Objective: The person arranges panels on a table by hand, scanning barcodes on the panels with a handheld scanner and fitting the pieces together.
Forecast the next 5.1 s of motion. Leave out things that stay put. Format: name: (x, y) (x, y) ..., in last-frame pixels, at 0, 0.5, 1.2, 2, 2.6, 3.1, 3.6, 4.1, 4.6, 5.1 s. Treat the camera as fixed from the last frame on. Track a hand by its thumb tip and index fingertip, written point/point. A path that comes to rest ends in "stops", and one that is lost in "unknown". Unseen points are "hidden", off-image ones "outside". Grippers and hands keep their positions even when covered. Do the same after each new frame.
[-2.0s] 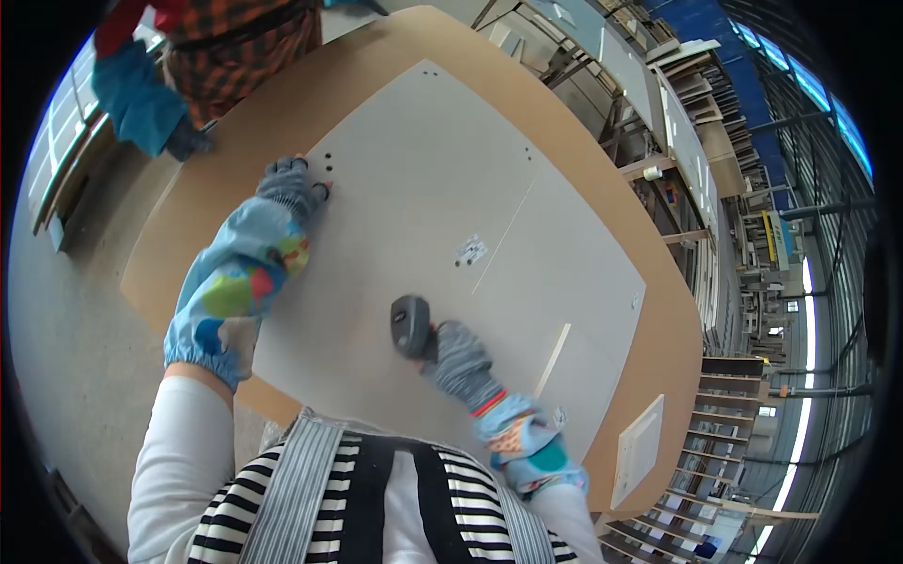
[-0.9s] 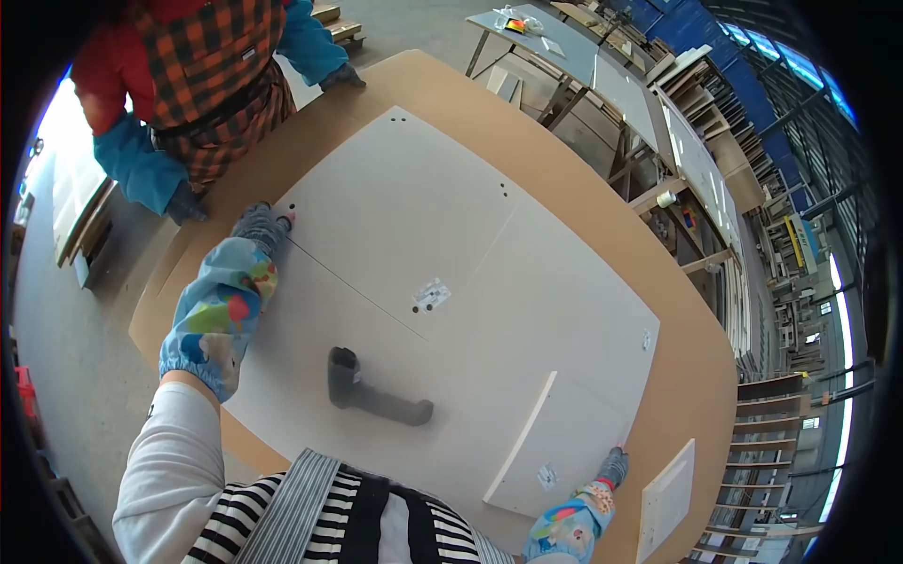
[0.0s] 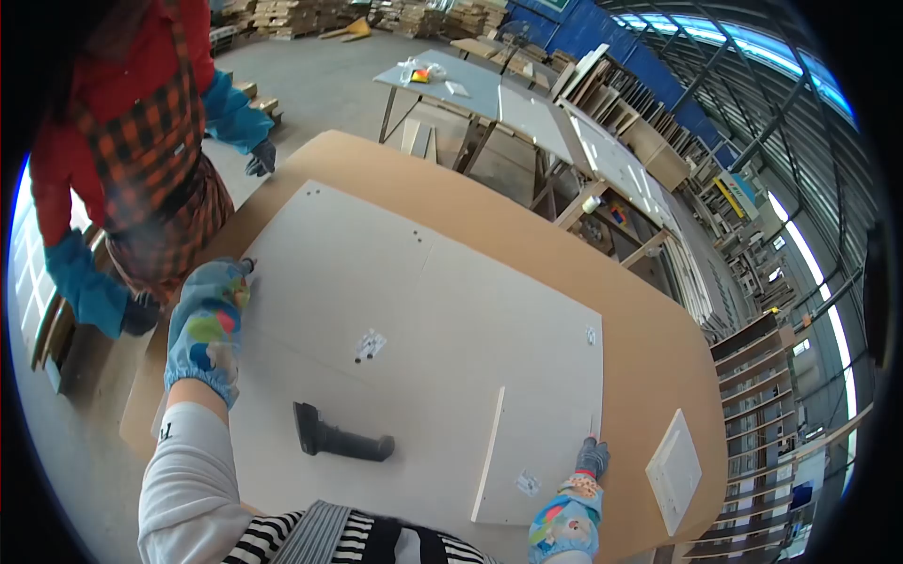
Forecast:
medium gray rectangular panel: (339, 271) (333, 243) (481, 324) (342, 282) (331, 278) (333, 278) (315, 279) stops
large gray panel with green sticker: (416, 416) (416, 416) (416, 416) (416, 416) (416, 416) (416, 416) (400, 419) (376, 481) (354, 446) (348, 446)
left hand: (255, 270)/(240, 274) (258, 218)/(248, 203) (383, 335)/(357, 326) (245, 277)/(233, 272) (238, 272)/(225, 268) (223, 299)/(215, 285) (216, 470)/(186, 444) (212, 462)/(183, 439) stops
right hand: (592, 433)/(600, 446) (573, 405)/(597, 399) (561, 374)/(557, 375) (386, 339)/(407, 334) (376, 341)/(393, 331) (573, 402)/(581, 396) (590, 447)/(592, 453) (561, 402)/(570, 403) (587, 426)/(595, 432) (583, 421)/(594, 426)

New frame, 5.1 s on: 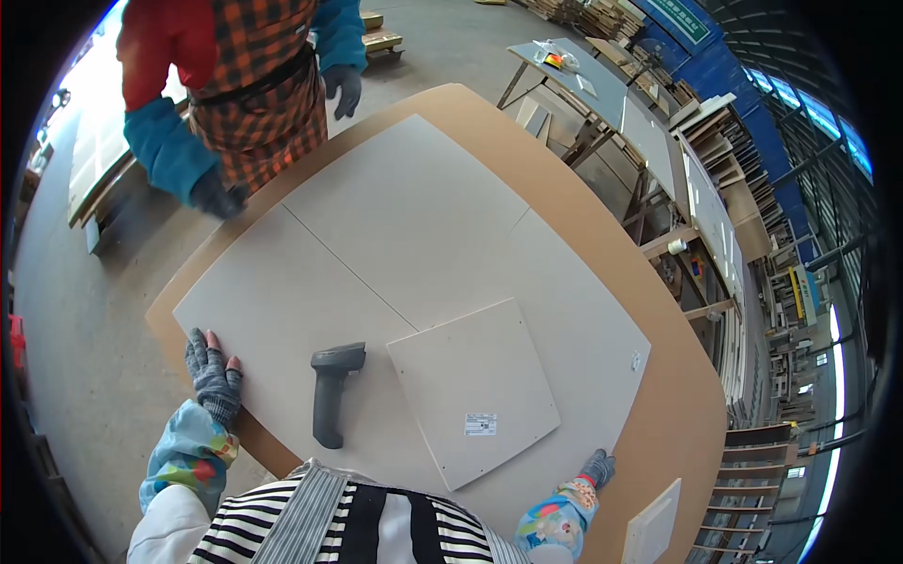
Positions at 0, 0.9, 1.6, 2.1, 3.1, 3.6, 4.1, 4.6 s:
large gray panel with green sticker: (384, 395) (330, 329) (330, 329) (330, 329) (370, 385) (374, 429) (487, 426) (468, 409)
left hand: (230, 363)/(206, 332) (254, 392)/(228, 358) (248, 397)/(220, 365) (247, 394)/(222, 359) (245, 396)/(221, 359) (237, 382)/(220, 353) (227, 358)/(210, 332) (245, 371)/(228, 342)
right hand: (603, 451)/(609, 459) (522, 201)/(528, 205) (513, 205)/(521, 206) (501, 216)/(520, 209) (585, 477)/(588, 486) (575, 477)/(587, 482) (583, 470)/(590, 476) (529, 552)/(542, 550)

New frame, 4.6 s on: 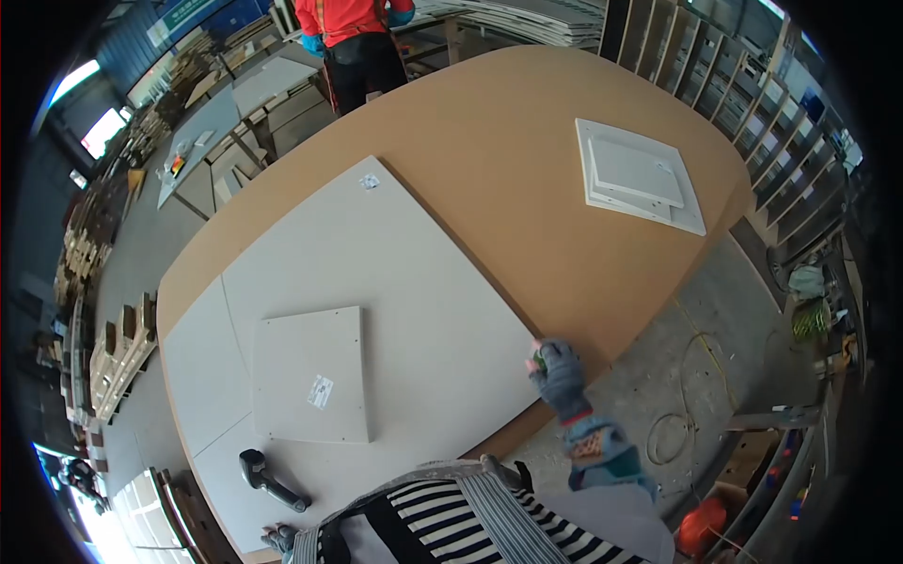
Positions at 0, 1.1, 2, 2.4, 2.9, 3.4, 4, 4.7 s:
dark gray handheld barcode scanner: (269, 484) (269, 484) (263, 474) (266, 467) (489, 503) (561, 455) (622, 494) (713, 543)
small gray square panel with label: (310, 376) (310, 376) (332, 343) (331, 352) (331, 352) (375, 303) (527, 213) (524, 200)
large gray panel with green sticker: (388, 352) (356, 441) (346, 390) stops
left hand: (280, 519)/(262, 520) (286, 520)/(270, 527) (284, 494)/(236, 474) (275, 478)/(234, 458) (471, 534)/(462, 504) (356, 356)/(328, 336) (528, 268)/(498, 252) outside
right hand: (526, 364)/(535, 345) (527, 355)/(530, 345) (402, 392)/(408, 366) (480, 502)/(502, 484) (476, 516)/(474, 495) (557, 454)/(554, 446) (616, 498)/(615, 485) (703, 556)/(711, 546)

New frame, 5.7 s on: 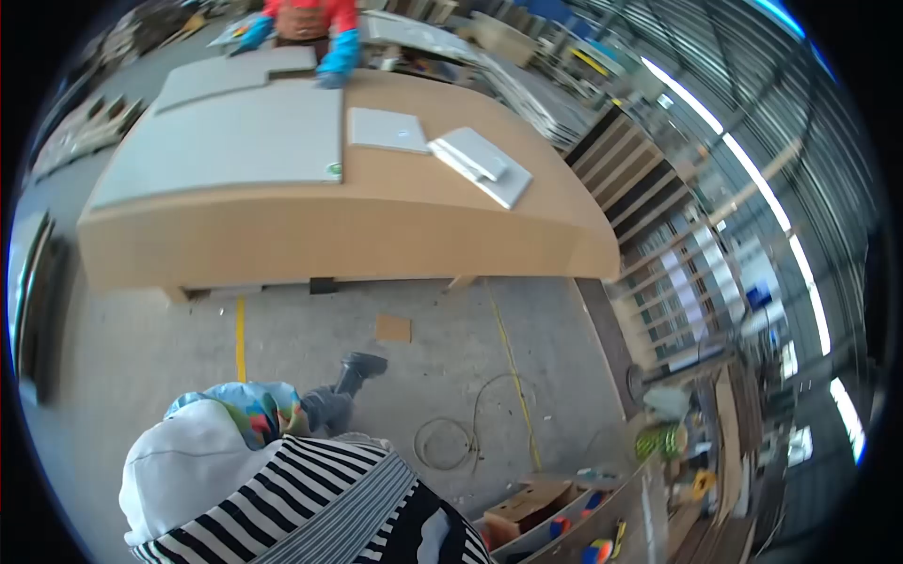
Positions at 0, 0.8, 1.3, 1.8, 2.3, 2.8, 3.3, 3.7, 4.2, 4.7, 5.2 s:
dark gray handheld barcode scanner: (353, 376) (189, 252) (189, 204) (211, 162) (211, 144) (151, 167) (245, 145) (233, 150) (231, 147) (243, 143) (267, 131)
metal air blow gun: hidden (257, 203) (294, 133) (323, 109) (239, 132) (218, 130) (355, 152) (390, 157) (389, 159) (392, 169) (392, 169)
left hand: (350, 400)/(351, 401) (191, 274)/(192, 276) (198, 215)/(195, 220) (217, 174)/(215, 177) (214, 151)/(213, 153) (161, 172)/(161, 174) (238, 157)/(241, 157) (226, 163)/(227, 162) (228, 156)/(229, 157) (240, 148)/(239, 151) (231, 150)/(231, 144)
right hand: (573, 482)/(582, 484) (286, 249)/(291, 248) (310, 151)/(304, 165) (333, 113)/(330, 125) (251, 143)/(254, 154) (219, 140)/(223, 150) (361, 154)/(354, 165) (397, 153)/(392, 159) (398, 159)/(413, 157) (249, 162)/(253, 150) (263, 139)/(265, 137)

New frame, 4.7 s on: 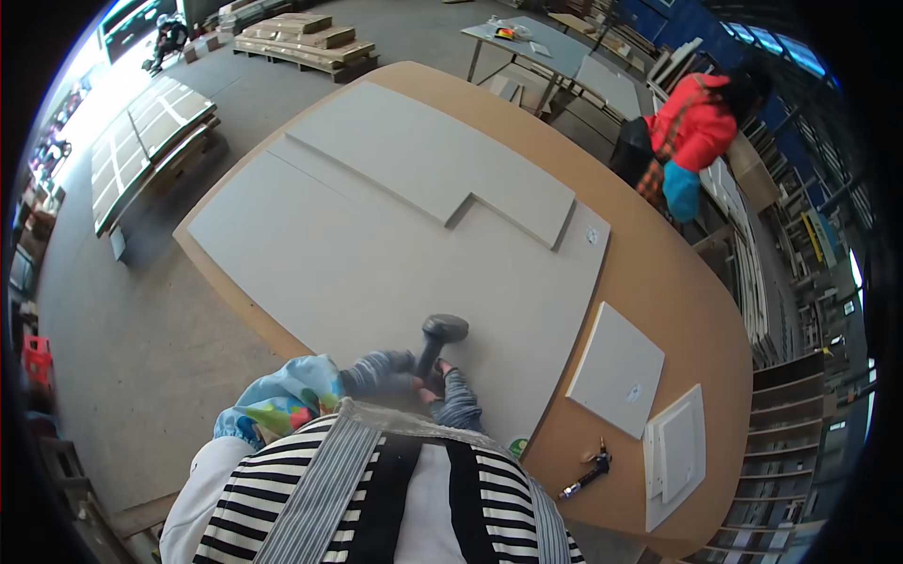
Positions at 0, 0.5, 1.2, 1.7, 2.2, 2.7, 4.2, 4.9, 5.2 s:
dark gray handheld barcode scanner: (433, 348) (479, 339) (497, 281) (519, 226) (514, 210) (532, 215) (511, 364) (595, 444) (609, 433)
gray panel with shallow notch: (423, 158) (423, 158) (423, 158) (412, 155) (396, 143) (416, 152) (437, 148) stops
left hand: (419, 385)/(420, 369) (412, 344)/(416, 326) (388, 224)/(375, 202) (296, 133)/(282, 125) (295, 135)/(290, 127) (294, 139)/(292, 133) (341, 317)/(347, 291) (350, 309)/(347, 285) (351, 302)/(349, 278)
right hand: (430, 387)/(446, 363) (469, 366)/(474, 357) (529, 302)/(524, 302) (552, 244)/(548, 249) (551, 228)/(549, 235) (556, 242)/(555, 247) (506, 366)/(504, 359) (576, 437)/(600, 450) (579, 418)/(602, 419)

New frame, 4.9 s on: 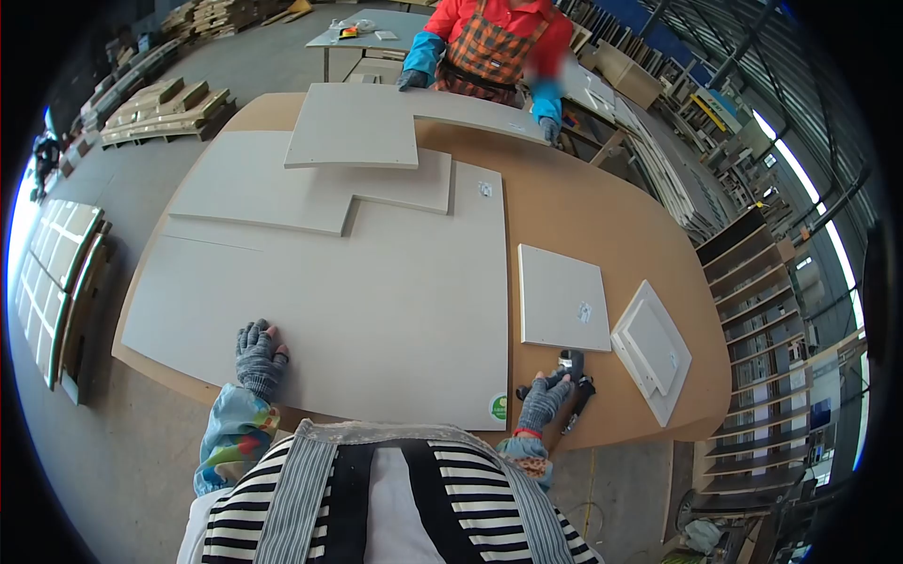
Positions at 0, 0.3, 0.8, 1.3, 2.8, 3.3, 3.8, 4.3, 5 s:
gray L-shaped panel with long arm: (388, 120) (388, 120) (388, 120) (363, 117) (341, 180) (337, 166) (321, 155) (302, 273) (276, 287)
left hand: (281, 350)/(269, 330) (279, 344)/(268, 323) (277, 339)/(263, 317) (279, 339)/(266, 316) (277, 334)/(260, 310) (286, 295)/(275, 279) (209, 231)/(223, 233) (212, 280)/(248, 265) (209, 323)/(240, 301)
right hand: (541, 376)/(570, 378) (532, 358)/(556, 350) (427, 257)/(424, 257) (375, 184)/(388, 197) (468, 263)/(471, 272) (486, 235)/(490, 234) (458, 227)/(475, 212) (490, 294)/(488, 286) (476, 346)/(468, 344)

